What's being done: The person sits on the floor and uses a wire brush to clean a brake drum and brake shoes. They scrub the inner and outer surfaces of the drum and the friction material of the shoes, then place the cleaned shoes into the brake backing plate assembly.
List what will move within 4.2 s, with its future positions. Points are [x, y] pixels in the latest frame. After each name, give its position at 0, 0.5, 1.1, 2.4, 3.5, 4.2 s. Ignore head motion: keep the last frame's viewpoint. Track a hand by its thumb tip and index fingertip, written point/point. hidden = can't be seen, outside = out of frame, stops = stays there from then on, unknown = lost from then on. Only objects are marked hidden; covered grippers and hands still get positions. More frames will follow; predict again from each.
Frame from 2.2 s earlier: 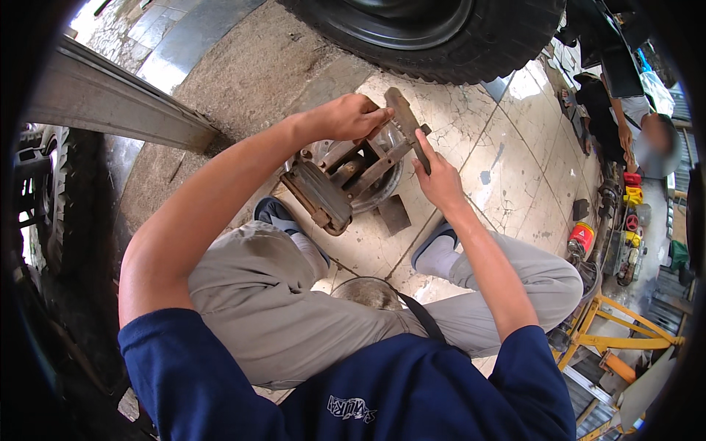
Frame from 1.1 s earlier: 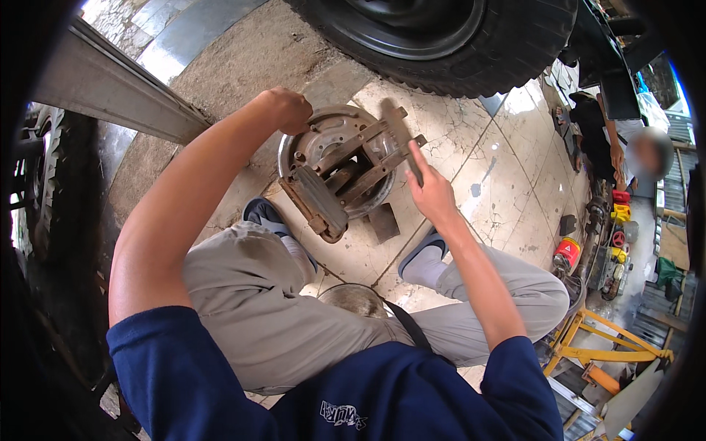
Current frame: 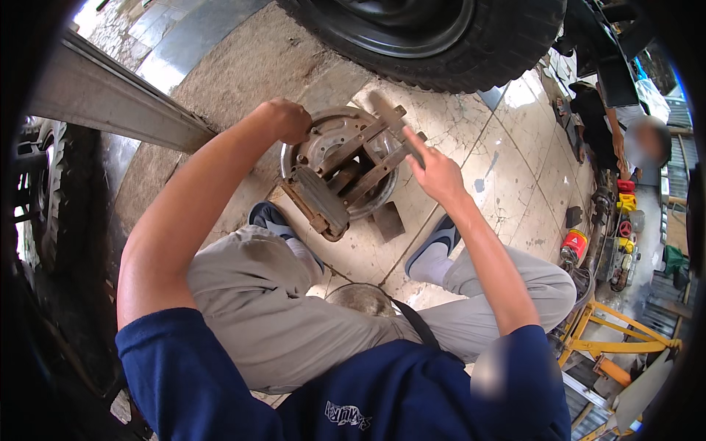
wooden-handled wire brush: [397, 126] [374, 134] [379, 124] [390, 148] [405, 155] [396, 159]
left hand: [306, 142]/[294, 132] [303, 146]/[291, 136] [302, 143]/[290, 134] [299, 148]/[290, 138] [295, 149]/[285, 139] [294, 150]/[282, 142]
right hand: [405, 160]/[405, 128] [396, 160]/[394, 126] [389, 157]/[382, 123] [394, 186]/[400, 154] [407, 192]/[415, 160] [398, 198]/[409, 162]

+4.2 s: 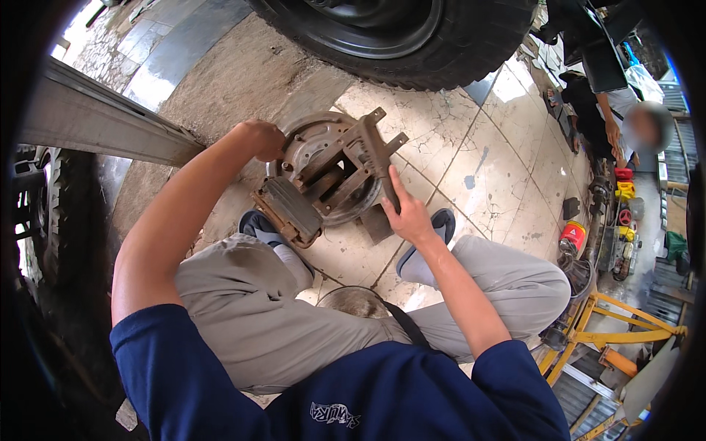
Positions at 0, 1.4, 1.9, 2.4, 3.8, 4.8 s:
wooden-handled wire brush: [379, 161] [351, 170] [386, 138] [343, 171] [366, 162] [346, 174]
left hand: [279, 157]/[267, 150] [283, 153]/[271, 146] [284, 155]/[274, 146] [283, 153]/[272, 146] [287, 151]/[276, 142] [284, 147]/[275, 137]
right hand: [384, 200]/[392, 164] [386, 196]/[380, 160] [384, 183]/[391, 147] [378, 195]/[379, 160] [384, 195]/[394, 172] [352, 212]/[364, 214]

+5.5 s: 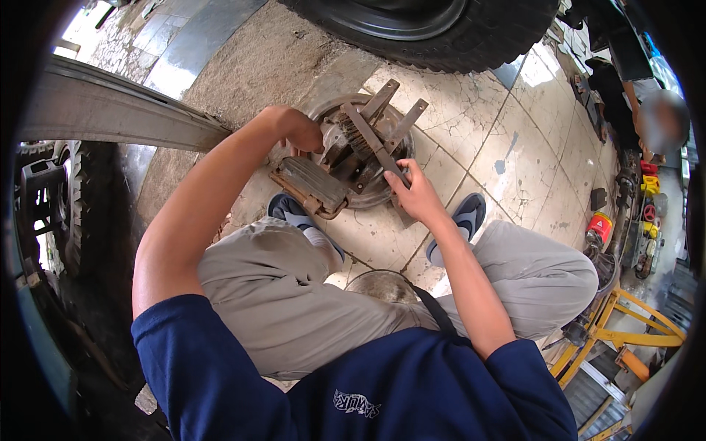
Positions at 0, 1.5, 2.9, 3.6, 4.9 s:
wooden-handled wire brush: [373, 143] [380, 163] [363, 160] [389, 156] [396, 149]
rusty two-pronged metal bracket assembly: [340, 163] [337, 149] [331, 146] [332, 152] [353, 138]
left hand: [323, 151]/[314, 152] [335, 143]/[334, 128] [305, 171]/[319, 140] [301, 186]/[300, 162] [315, 181]/[331, 144]
right hand: [386, 175]/[397, 170] [386, 210]/[393, 170] [370, 200]/[377, 164] [387, 192]/[405, 172] [396, 186]/[404, 173]

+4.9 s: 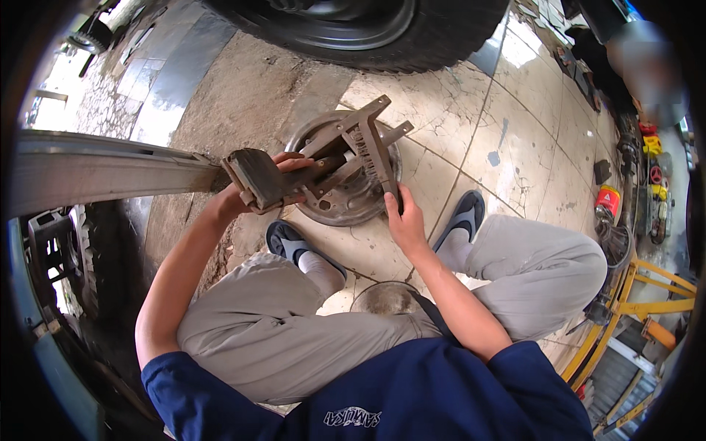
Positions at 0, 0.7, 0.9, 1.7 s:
wooden-handled wire brush: [378, 158] [341, 161] [341, 159] [354, 162]
right hand: [384, 195]/[391, 180] [356, 194]/[358, 165] [359, 194]/[361, 166] [370, 185]/[368, 172]

